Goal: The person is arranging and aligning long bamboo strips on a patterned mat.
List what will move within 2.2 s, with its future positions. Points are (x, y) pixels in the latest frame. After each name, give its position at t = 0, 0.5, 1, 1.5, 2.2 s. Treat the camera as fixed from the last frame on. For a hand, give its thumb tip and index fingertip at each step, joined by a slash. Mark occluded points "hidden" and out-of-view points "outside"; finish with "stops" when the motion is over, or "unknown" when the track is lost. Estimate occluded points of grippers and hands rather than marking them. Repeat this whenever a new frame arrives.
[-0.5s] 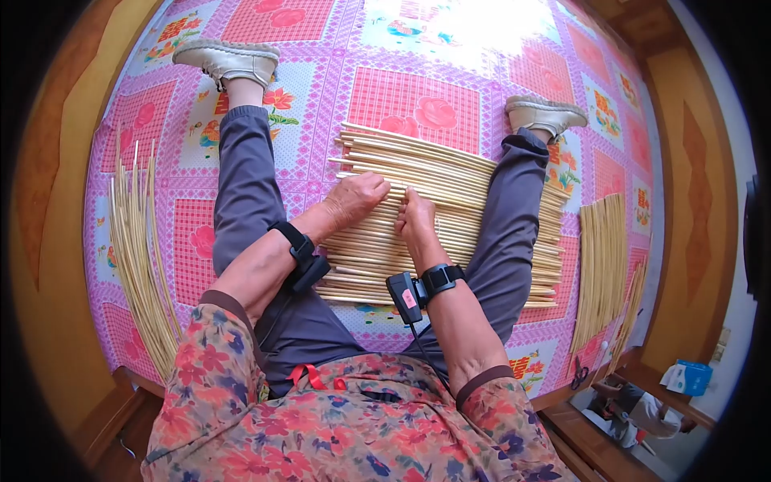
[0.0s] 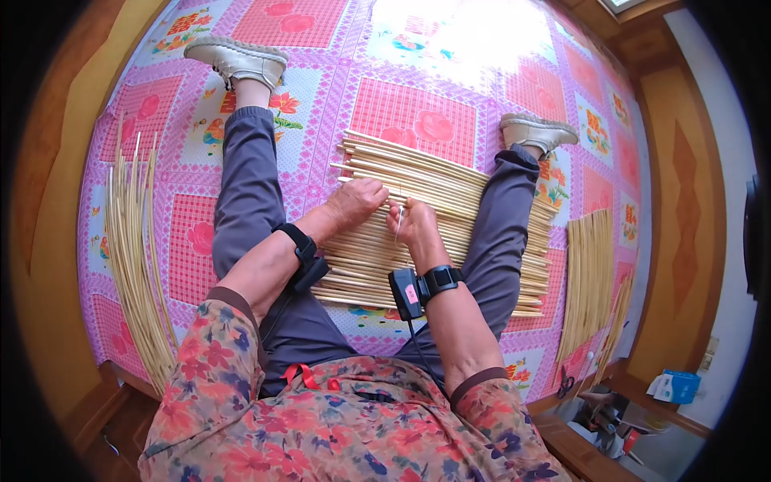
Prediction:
thin white string: (399, 222) (391, 226) (412, 194) (502, 153) (459, 182)
left hand: (378, 199)/(378, 195) (377, 198)/(378, 193) (376, 215)/(379, 209) (378, 202)/(380, 196) (381, 204)/(381, 195)
right hand: (407, 195)/(396, 198) (401, 186)/(407, 188) (437, 119)/(433, 129) (610, 73)/(604, 71) (412, 191)/(416, 190)

